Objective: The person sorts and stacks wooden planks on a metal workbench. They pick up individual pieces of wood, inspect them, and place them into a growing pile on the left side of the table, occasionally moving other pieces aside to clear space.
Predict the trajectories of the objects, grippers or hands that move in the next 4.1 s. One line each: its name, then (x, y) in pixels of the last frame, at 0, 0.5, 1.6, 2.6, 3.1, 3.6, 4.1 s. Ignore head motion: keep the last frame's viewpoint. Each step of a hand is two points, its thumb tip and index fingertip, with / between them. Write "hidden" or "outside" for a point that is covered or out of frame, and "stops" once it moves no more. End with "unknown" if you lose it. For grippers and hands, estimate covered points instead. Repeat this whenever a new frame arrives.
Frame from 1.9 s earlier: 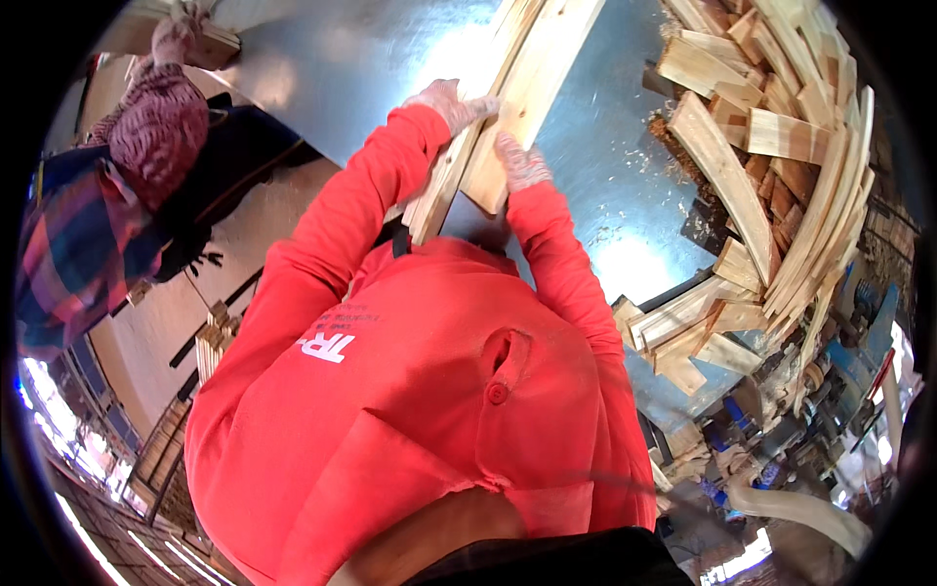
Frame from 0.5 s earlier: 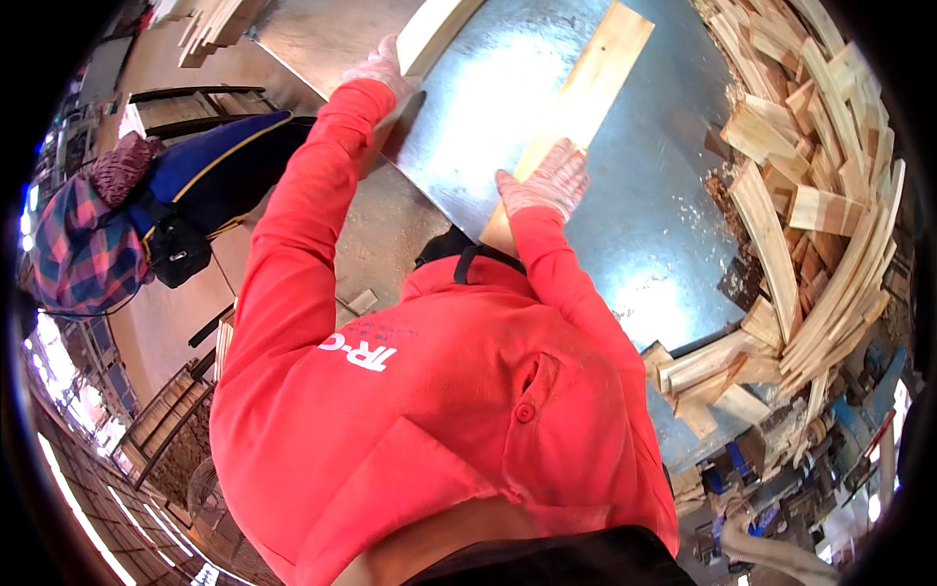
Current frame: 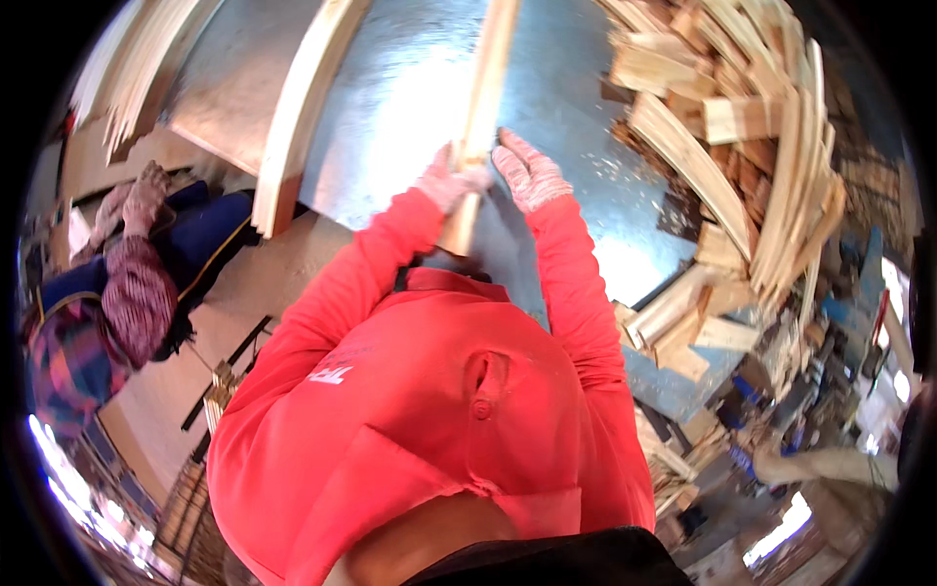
pale wooden plank: (483, 103) (444, 102) (332, 72) (599, 148) (550, 116) (559, 123) (530, 155)
pinkish wooden plank: (698, 168) (683, 157) (535, 166) (603, 100) (567, 91) (572, 147) (513, 164)
plank with a dark knot: hidden hidden hidden (761, 186) (778, 244) (650, 201) (557, 165)
left hand: (474, 172)/(458, 147) (404, 187)/(411, 180) (315, 171)/(307, 154) (565, 207)/(558, 190) (511, 201)/(511, 203) (540, 227)/(534, 208) (519, 187)/(536, 198)
right hand: (504, 154)/(520, 128) (667, 160)/(690, 137) (684, 158)/(705, 156) (748, 272)/(770, 265) (739, 325)/(748, 320) (560, 281)/(592, 271) (645, 171)/(673, 156)

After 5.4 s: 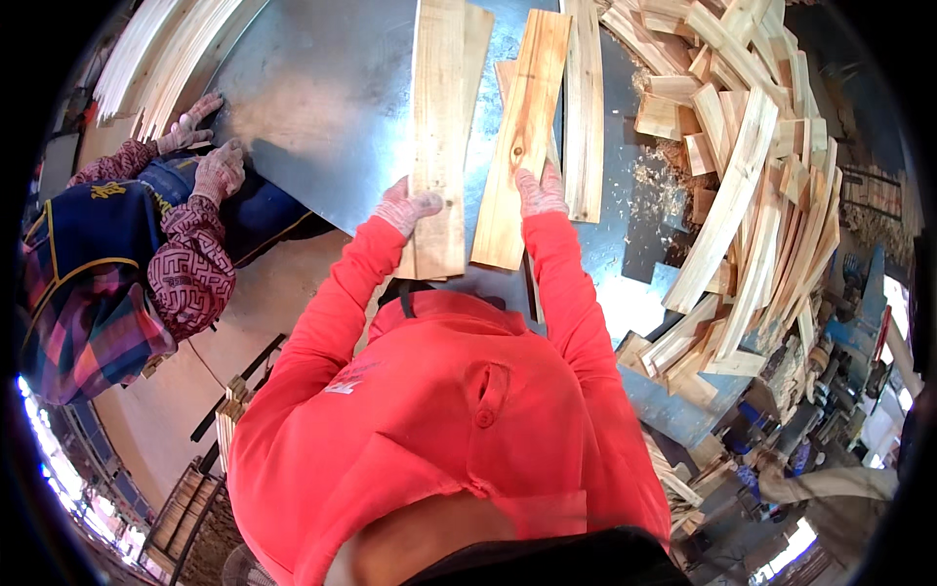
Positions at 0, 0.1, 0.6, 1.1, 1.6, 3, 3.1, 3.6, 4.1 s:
pale wooden plank: (436, 135) (421, 129) (342, 73) (331, 93) (331, 93) hidden hidden hidden hidden
pinkish wooden plank: (463, 117) (448, 112) (345, 76) (333, 95) (333, 95) hidden hidden hidden hidden
plank with a dark knot: (523, 139) (510, 135) (348, 77) (339, 99) (339, 99) hidden hidden hidden hidden
reddish wooden plank: (533, 154) (533, 154) (533, 154) (533, 154) (533, 154) (577, 214) (581, 209) (541, 184) (503, 195)
pale wooden plank: (583, 110) (583, 110) (587, 87) (531, 132) (594, 156) (567, 192) stops
pale knotty plank: (728, 198) (728, 198) (728, 198) (728, 198) (728, 198) (571, 204) (575, 199) (535, 170) (495, 183)
pink-streaked planks: hidden hidden hidden hidden hidden (737, 185) (735, 174) (680, 185) (550, 184)
left hand: (436, 202)/(432, 182) (416, 195)/(416, 179) (316, 166)/(295, 147) (446, 170)/(442, 155) (571, 203)/(567, 206) (538, 205)/(531, 202) (534, 200)/(529, 197) (525, 168)/(518, 165) (499, 154)/(494, 158)
right hand: (514, 170)/(526, 157) (504, 166)/(510, 157) (562, 162)/(617, 154) (564, 189)/(583, 173) (594, 242)/(642, 219) (707, 219)/(752, 204) (719, 222)/(754, 202) (677, 184)/(672, 177) (540, 145)/(541, 143)

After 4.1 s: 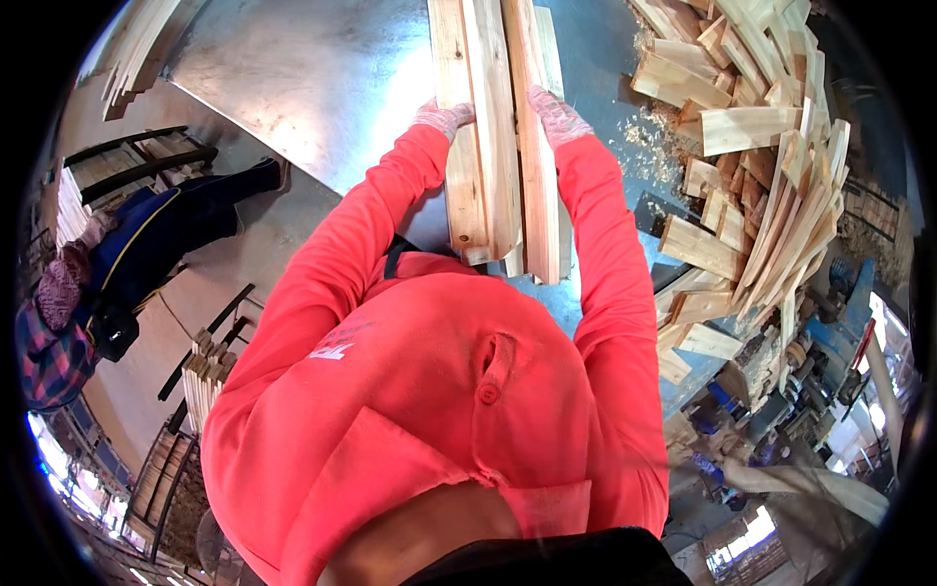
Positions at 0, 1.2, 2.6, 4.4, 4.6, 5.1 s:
reddish wooden plank: (468, 139) (313, 86) (217, 33) hidden hidden hidden
pale wooden plank: (548, 132) (548, 132) (333, 67) (258, 7) stops
pale knotty plank: (460, 125) (315, 85) (217, 33) hidden hidden hidden
pink-streaked planks: (530, 132) (540, 149) (437, 94) (432, 43) (427, 36) (454, 56)
pair of pale planks: hidden hidden hidden (632, 123) (625, 124) (573, 125)
bunch of wooden planks: hidden hidden hidden (716, 168) (716, 168) (702, 155)
left hand: (471, 93)/(465, 99) (359, 58)/(317, 12) (312, 134)/(303, 112) (362, 143)/(356, 127) (359, 130)/(344, 107) (532, 162)/(535, 157)
right hand: (522, 83)/(524, 84) (527, 121)/(573, 107) (410, 118)/(445, 100) (605, 215)/(575, 158) (591, 220)/(558, 170) (659, 199)/(720, 169)

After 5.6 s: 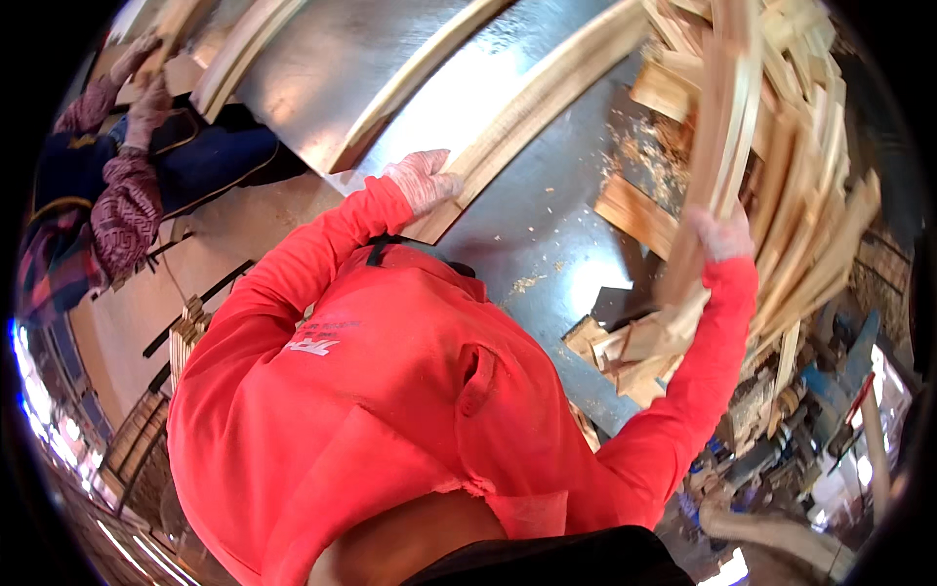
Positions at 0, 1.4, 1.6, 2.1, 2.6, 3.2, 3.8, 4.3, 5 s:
pair of pale planks: (527, 110) (466, 72) (471, 73) (457, 81) (378, 85) (379, 91) (373, 113) (384, 106) (397, 7)
bunch of wooden planks: (720, 132) (476, 81) (482, 81) (470, 86) (384, 88) (374, 89) (364, 112) (384, 105) outside
orange-tan plank: hidden (544, 206) (544, 206) (544, 206) (544, 206) (544, 206) (544, 206) (549, 208) (416, 31)
bunch of tan planks: hidden (771, 199) (781, 197) (736, 229) (585, 135) (579, 103) (574, 102) (409, 110) (411, 24)
left hand: (450, 183)/(456, 173) (391, 158)/(382, 124) (394, 158)/(382, 124) (394, 154)/(391, 131) (371, 141)/(362, 120) (408, 152)/(370, 107) (403, 144)/(370, 89) (400, 124)/(369, 66) (356, 117)/(320, 61)
right hand: (692, 207)/(711, 171) (690, 201)/(761, 212) (750, 247)/(794, 262) (741, 243)/(747, 234) (609, 110)/(622, 127) (553, 161)/(608, 137) (544, 146)/(598, 116) (509, 206)/(535, 152) (467, 67)/(485, 51)

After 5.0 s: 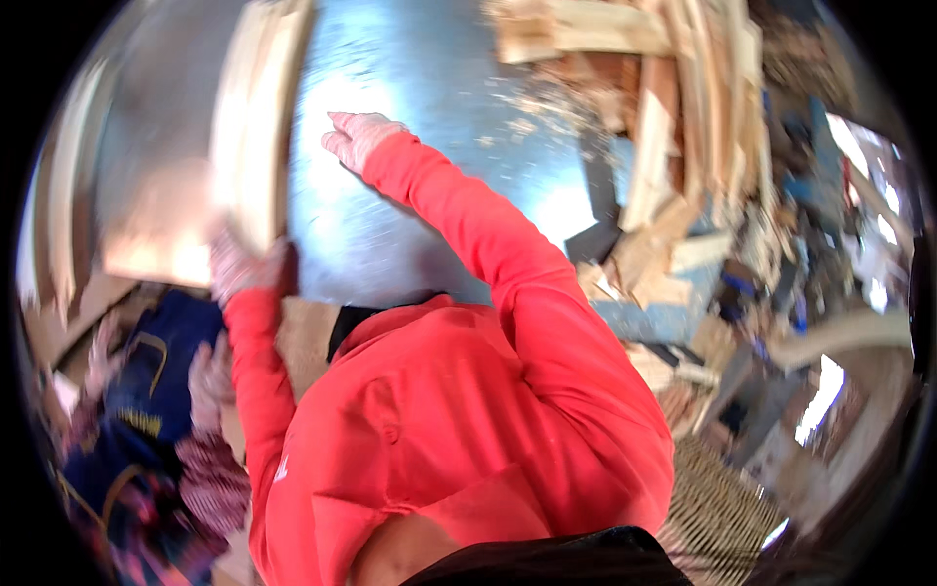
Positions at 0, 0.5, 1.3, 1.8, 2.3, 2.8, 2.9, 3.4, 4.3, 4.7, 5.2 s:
pair of pale planks: (252, 129) (130, 195) (130, 195) (130, 195) (130, 195) (130, 195) (130, 195) (130, 195) hidden hidden hidden
bunch of wooden planks: (261, 129) (503, 96) (503, 96) hidden hidden hidden hidden hidden hidden hidden hidden
orange-tan plank: (278, 129) (285, 108) hidden hidden hidden hidden hidden hidden hidden hidden hidden
bunch of tan planks: (271, 129) (276, 107) hidden hidden hidden hidden hidden hidden hidden hidden hidden
pale knotty plank: hidden (588, 172) (364, 129) (368, 174) (404, 188) (408, 182) (414, 178) (404, 168) (239, 164) (153, 148) (153, 148)
tan wooden plank: hidden hidden hidden (526, 62) (409, 171) (406, 173) (411, 169) (398, 163) (234, 162) (226, 168) (226, 168)
pale wooden plank: hidden hidden (655, 47) (559, 30) (560, 100) (413, 171) (418, 168) (403, 161) (237, 164) stops
pale wooden plank: hidden hidden hidden hidden (590, 57) (590, 57) (571, 33) (410, 156) (246, 164) (236, 170) (236, 170)
cream wooden plank: hidden hidden hidden (631, 63) (631, 63) (631, 63) (631, 63) (611, 75) (457, 181) (358, 153) (206, 141)
brown wooden plank: hidden (567, 269) (567, 269) (567, 269) (567, 269) (567, 269) (567, 269) (567, 269) (567, 269) (566, 252) (620, 181)
left hand: (277, 236)/(214, 209) (452, 208)/(451, 170) (385, 185)/(374, 173) (383, 188)/(372, 184) (415, 184)/(412, 178) (417, 178)/(413, 174) (418, 178)/(414, 175) (416, 175)/(405, 174) (312, 185)/(285, 163) (332, 173)/(326, 161) (193, 184)/(180, 165)
right hand: (342, 131)/(347, 104) (543, 200)/(547, 193) (683, 143)/(695, 105) (560, 108)/(582, 54) (487, 142)/(531, 81) (501, 105)/(529, 45) (522, 83)/(550, 29) (525, 87)/(615, 80) (404, 240)/(469, 163) (543, 226)/(600, 239) (607, 220)/(642, 175)

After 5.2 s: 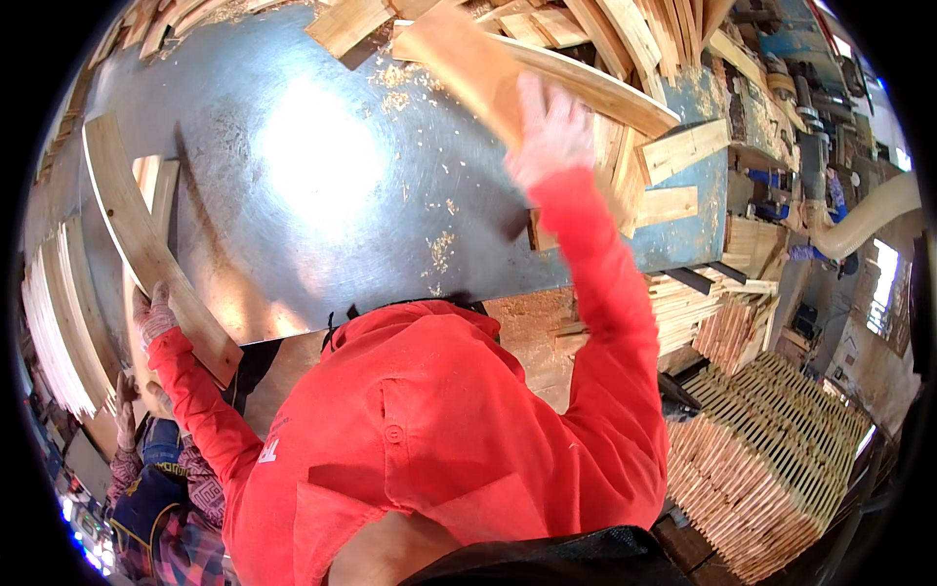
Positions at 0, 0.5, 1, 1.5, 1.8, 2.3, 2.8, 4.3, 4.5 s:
cream wooden plank: (146, 252) (168, 267) (129, 260) (129, 260) (129, 260) (129, 260) (129, 260) hidden hidden
brown wooden plank: (498, 95) (461, 82) (383, 125) (342, 179) (343, 177) (324, 192) (353, 155) (277, 227) (233, 260)
light tan plank: (564, 73) (384, 60) (324, 169) (291, 131) (291, 133) (262, 146) (340, 138) (261, 218) (225, 252)
pale pinkish plank: hidden hidden hidden outside outside outside (332, 140) (271, 219) (234, 246)
pale wooden plank: hidden hidden hidden hidden outside outside outside (306, 156) (289, 129)
left hand: (160, 282)/(147, 272) (187, 310)/(172, 307) (343, 197)/(344, 177) (360, 208)/(355, 199) (361, 203)/(354, 196) (343, 212)/(339, 204) (364, 174)/(365, 173) (278, 232)/(285, 225) (245, 250)/(244, 253)
right hand: (522, 144)/(530, 75) (474, 130)/(484, 55) (348, 102)/(345, 92) (560, 6)/outside outside (576, 21)/(592, 0) (523, 39)/(567, 2) (342, 191)/(348, 124) (335, 215)/(331, 155)

